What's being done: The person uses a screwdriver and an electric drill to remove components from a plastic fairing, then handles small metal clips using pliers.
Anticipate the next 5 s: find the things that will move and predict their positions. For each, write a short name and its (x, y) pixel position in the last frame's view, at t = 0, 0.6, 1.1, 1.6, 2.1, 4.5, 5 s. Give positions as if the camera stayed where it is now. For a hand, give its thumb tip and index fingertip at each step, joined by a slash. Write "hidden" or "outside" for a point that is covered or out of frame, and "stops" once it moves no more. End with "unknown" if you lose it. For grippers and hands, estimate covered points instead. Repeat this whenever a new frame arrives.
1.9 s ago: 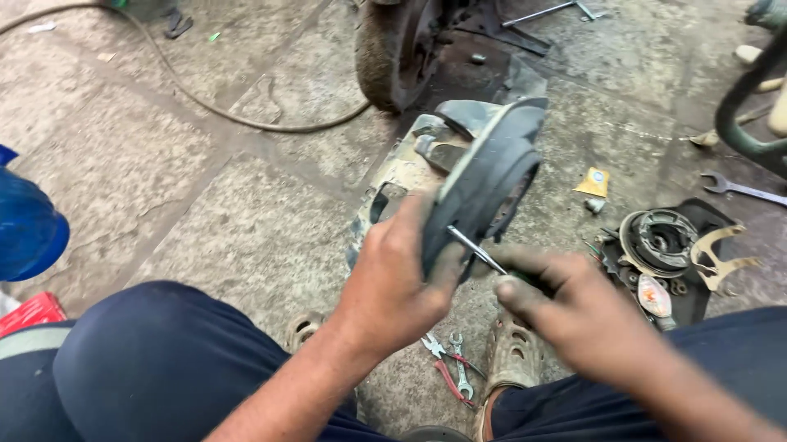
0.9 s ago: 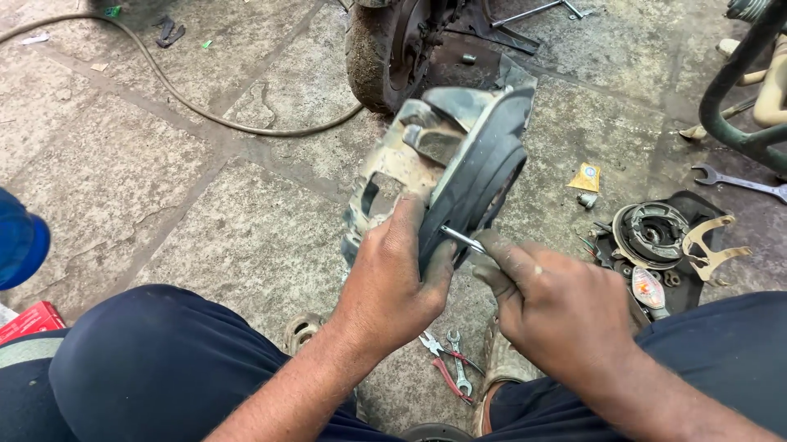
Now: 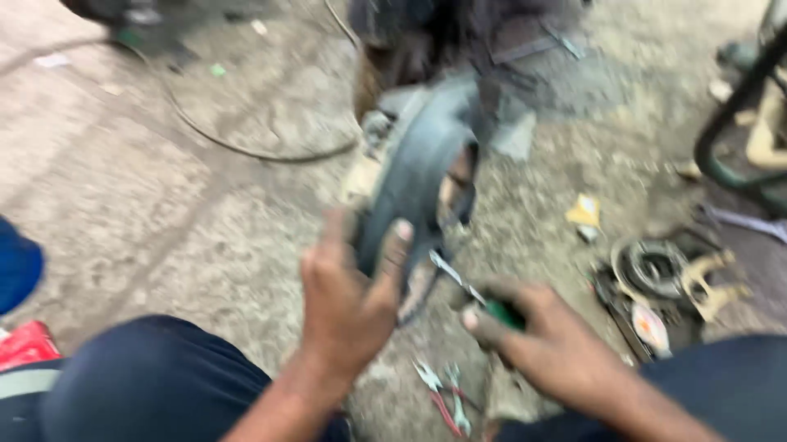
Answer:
grey plastic fairing with two round holes: (412, 184) (448, 241) (428, 283) (414, 278) (407, 280) hidden (413, 255)
green-handled screwdriver: (489, 307) (498, 305) (491, 299) (482, 296) (480, 299) hidden (474, 273)
left hand: (399, 228)/(385, 212) (420, 248)/(410, 219) (384, 226)/(402, 203) (375, 228)/(397, 203) (388, 231)/(395, 202) (439, 224)/(433, 220) (382, 215)/(393, 202)
right hand: (460, 317)/(456, 297) (475, 330)/(469, 282) (472, 315)/(476, 267) (459, 313)/(460, 280) (460, 317)/(461, 282) unknown

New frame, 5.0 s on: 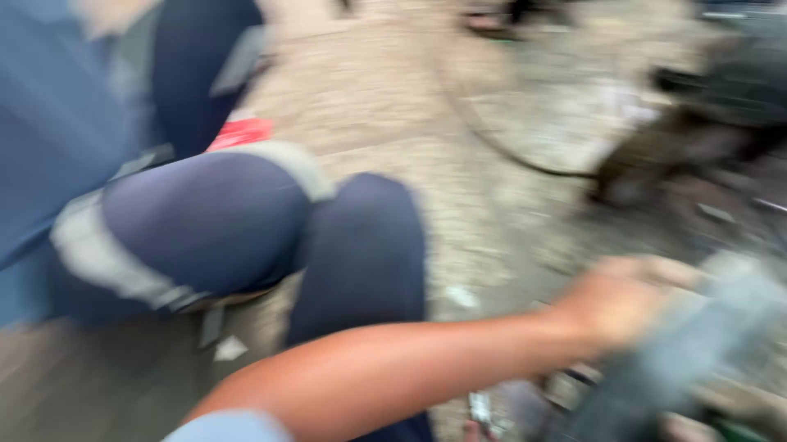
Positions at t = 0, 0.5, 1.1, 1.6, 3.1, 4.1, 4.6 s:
grey plastic fairing with two round holes: (676, 356) (732, 386) (765, 395) (762, 387) (755, 390) (756, 390) (752, 403)
green-handled screwdriver: (738, 432) outside outside outside stops
left hand: (683, 298)/(698, 296) (716, 337)/(733, 336) (741, 356)/(751, 352) (752, 399)/(744, 348) (734, 386)/(745, 342) (738, 380)/(740, 339) (748, 381)/(738, 337)
right hand: (634, 414)/(644, 401) outside/(758, 430) outside/(714, 416) outside/(729, 417) outside/(733, 416) outside/(736, 413) outside/(739, 415)

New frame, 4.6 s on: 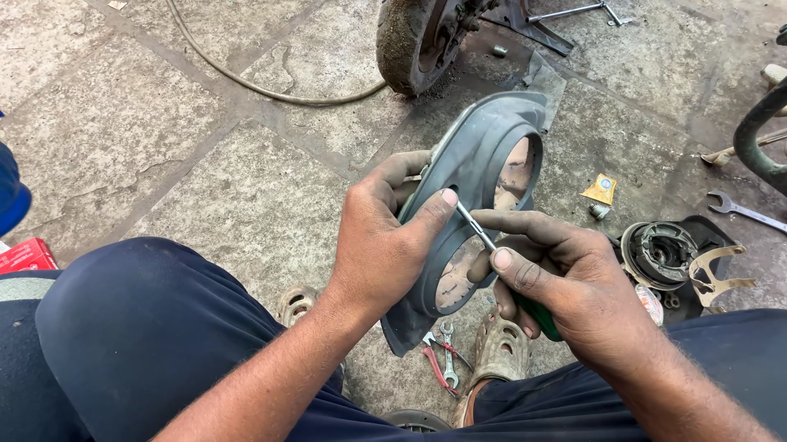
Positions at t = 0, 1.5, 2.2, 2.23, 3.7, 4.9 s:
grey plastic fairing with two round holes: (467, 209) (446, 200) (448, 221) (447, 221) (471, 198) (457, 189)
green-handled screwdriver: (504, 268) (488, 251) (518, 279) stops
left hand: (448, 196)/(438, 162) (404, 166)/(423, 152) (439, 199)/(446, 184) (440, 202)/(446, 186) (455, 208)/(439, 185) (445, 213)/(430, 197)
right hand: (501, 256)/(477, 220) (488, 266)/(467, 220) (527, 258)/(491, 237) (529, 257)/(493, 239) (529, 285)/(508, 247) (512, 279)/(498, 241)

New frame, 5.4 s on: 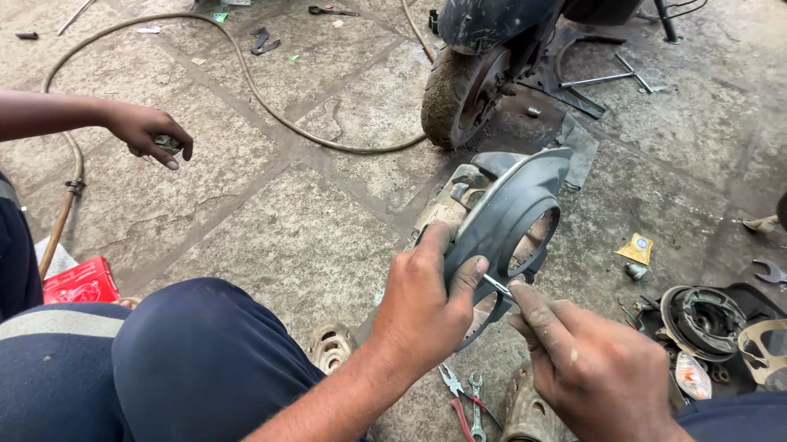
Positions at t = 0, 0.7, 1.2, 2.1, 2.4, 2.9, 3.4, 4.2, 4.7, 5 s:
grey plastic fairing with two round holes: (492, 233) (499, 226) (505, 244) (500, 220) (508, 224) (504, 246) (497, 248) (495, 252) (502, 244) (508, 245)
green-handled screwdriver: (514, 298) (536, 322) (534, 320) (530, 314) (520, 299) (522, 320) (532, 322) (526, 329) (521, 318) (529, 326)
left hand: (480, 258)/(468, 241) (488, 260)/(475, 241) (485, 260)/(474, 246) (485, 261)/(473, 251) (486, 261)/(475, 250) (485, 264)/(476, 247) (483, 260)/(475, 251) (487, 261)/(478, 244) (464, 234)/(476, 237) (468, 240)/(476, 244)
right hand: (525, 328)/(517, 286) (514, 334)/(518, 293) (519, 330)/(521, 290) (514, 324)/(513, 287) (525, 322)/(516, 281) (516, 324)/(504, 303) (522, 332)/(510, 299) (509, 343)/(507, 287) (528, 321)/(498, 310) (522, 333)/(506, 305)

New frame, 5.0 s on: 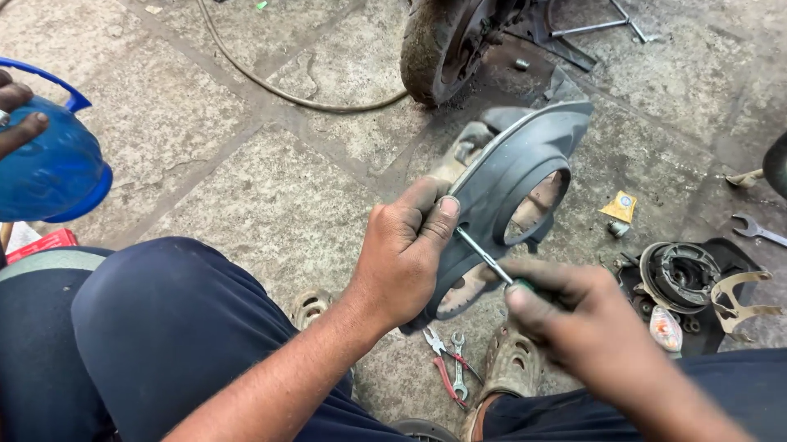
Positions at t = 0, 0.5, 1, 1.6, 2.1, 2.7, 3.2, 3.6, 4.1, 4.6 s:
grey plastic fairing with two round holes: (494, 203) (475, 213) (468, 190) (463, 189) (461, 180) (455, 195) (490, 188) (422, 95) outside outside
green-handled screwdriver: (516, 286) (524, 279) (534, 269) (522, 255) (529, 297) (527, 282) (510, 267) (493, 219) (436, 10) outside
left hand: (452, 199)/(462, 204) (460, 205)/(465, 203) (467, 206)/(458, 186) (468, 218)/(462, 195) (464, 226)/(458, 200) (453, 198)/(455, 198) (459, 197)/(469, 193) (443, 129)/(432, 119) outside outside
right hand: (509, 293)/(493, 266) (517, 292)/(507, 261) (535, 297)/(528, 271) (535, 283)/(522, 243) (521, 301)/(511, 284) (530, 284)/(509, 250) (516, 299)/(510, 253) (498, 241)/(490, 209) (417, 34)/outside outside

